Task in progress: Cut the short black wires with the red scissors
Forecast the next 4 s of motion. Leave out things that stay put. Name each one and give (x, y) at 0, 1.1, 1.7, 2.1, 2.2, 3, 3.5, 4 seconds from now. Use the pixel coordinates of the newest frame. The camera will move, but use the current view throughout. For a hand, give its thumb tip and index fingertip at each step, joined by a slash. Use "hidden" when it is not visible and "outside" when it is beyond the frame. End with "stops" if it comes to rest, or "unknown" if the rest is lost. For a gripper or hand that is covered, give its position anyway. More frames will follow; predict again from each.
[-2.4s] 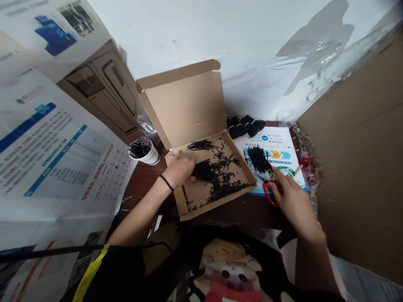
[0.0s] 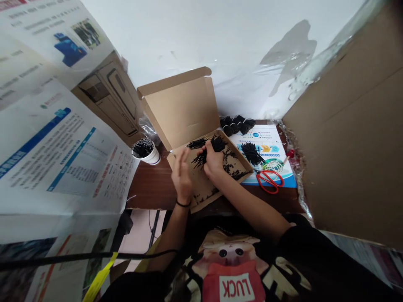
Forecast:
white paper cup: (148, 154) (148, 154) (148, 154) (148, 154) (148, 154) (149, 154) (190, 165) (194, 160)
bunch of short black wires: (211, 148) (199, 152) (207, 146) (198, 151) (199, 148) (260, 157) stops
bunch of black wires with shiny tips: (143, 148) (143, 148) (143, 148) (143, 148) (143, 148) (149, 147) (199, 164) (202, 158)
left hand: (184, 162)/(185, 148) (178, 150)/(191, 143) (197, 157)/(194, 150) (165, 160)/(149, 153) (157, 161)/(133, 157) (162, 155)/(143, 146) (190, 173)/(192, 153) (190, 163)/(194, 152)
right hand: (207, 138)/(207, 144) (188, 152)/(189, 146) (197, 139)/(199, 146) (188, 152)/(191, 152) (189, 150)/(193, 150) (240, 128)/(237, 124) (190, 147)/(185, 156) (196, 146)/(194, 152)

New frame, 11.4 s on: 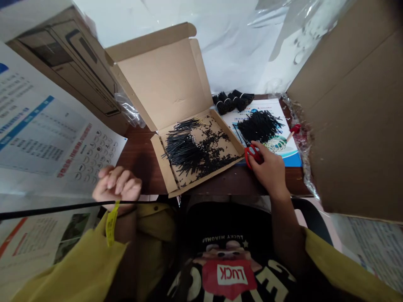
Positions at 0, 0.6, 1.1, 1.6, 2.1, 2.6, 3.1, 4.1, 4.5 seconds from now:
red-handled scissors: (251, 153) (246, 125) (226, 130) (226, 132) (224, 132) (220, 138) (218, 135) (228, 129) (226, 132)
bunch of black wires with shiny tips: (183, 149) (183, 149) (183, 149) (189, 151) (190, 151) (184, 153) (170, 144) stops
left hand: (177, 170)/(176, 169) (194, 141)/(190, 145) (207, 123)/(206, 124) (201, 166)/(209, 144) (188, 162)/(203, 141) (192, 166)/(201, 132) (206, 138)/(207, 135) (207, 121)/(213, 120) (206, 121)/(210, 128)
right hand: (249, 155)/(250, 142) (246, 131)/(242, 119) (211, 133)/(218, 126) (214, 133)/(218, 126) (212, 135)/(216, 128) (210, 140)/(212, 132) (207, 140)/(210, 133) (222, 125)/(221, 115) (217, 131)/(218, 120)

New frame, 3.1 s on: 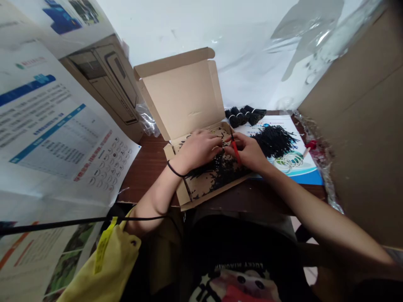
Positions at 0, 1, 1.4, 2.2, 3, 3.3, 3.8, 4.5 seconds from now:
red-handled scissors: (234, 146) (246, 140) (244, 142) (237, 147) (237, 150) (238, 149) (238, 148) (238, 151)
single short black wire: hidden (228, 131) (226, 134) (228, 136) (229, 139) stops
left hand: (222, 148)/(223, 145) (226, 131)/(230, 131) (226, 130)/(228, 138) (229, 134)/(228, 138) (230, 137)/(230, 141) (231, 138)/(231, 143) (229, 136)/(230, 140) (231, 138)/(231, 144)
right hand: (224, 151)/(226, 143) (241, 136)/(240, 126) (235, 141)/(236, 131) (229, 147)/(230, 138) (229, 148)/(229, 141) (230, 147)/(232, 144) (231, 147)/(232, 139) (231, 148)/(231, 145)

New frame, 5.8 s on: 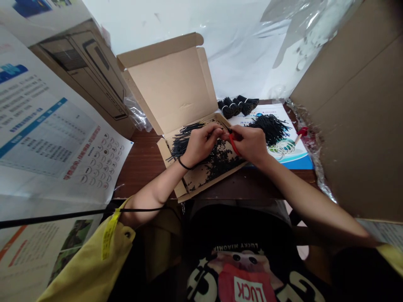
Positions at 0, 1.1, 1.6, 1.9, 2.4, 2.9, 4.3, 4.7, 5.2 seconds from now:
left hand: (223, 129)/(225, 135) (221, 129)/(222, 131) (221, 127)/(222, 130) stops

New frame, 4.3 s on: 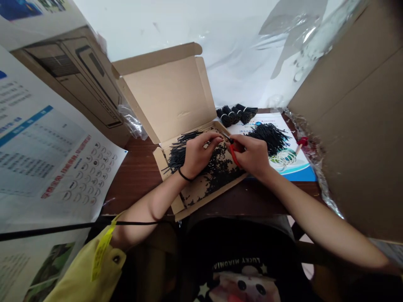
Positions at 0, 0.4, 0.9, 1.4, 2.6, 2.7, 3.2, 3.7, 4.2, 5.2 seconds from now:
red-handled scissors: (232, 148) (230, 150) (232, 149) (233, 146) (230, 150) (231, 149) (240, 144) (238, 149) (238, 149) (235, 149)
right hand: (229, 146)/(226, 139) (229, 148)/(225, 141) (231, 147)/(226, 143) (232, 142)/(230, 138) (229, 147)/(226, 140) (232, 146)/(227, 141) (233, 141)/(232, 132) (224, 150)/(222, 136) (224, 149)/(225, 128) (228, 146)/(227, 134)

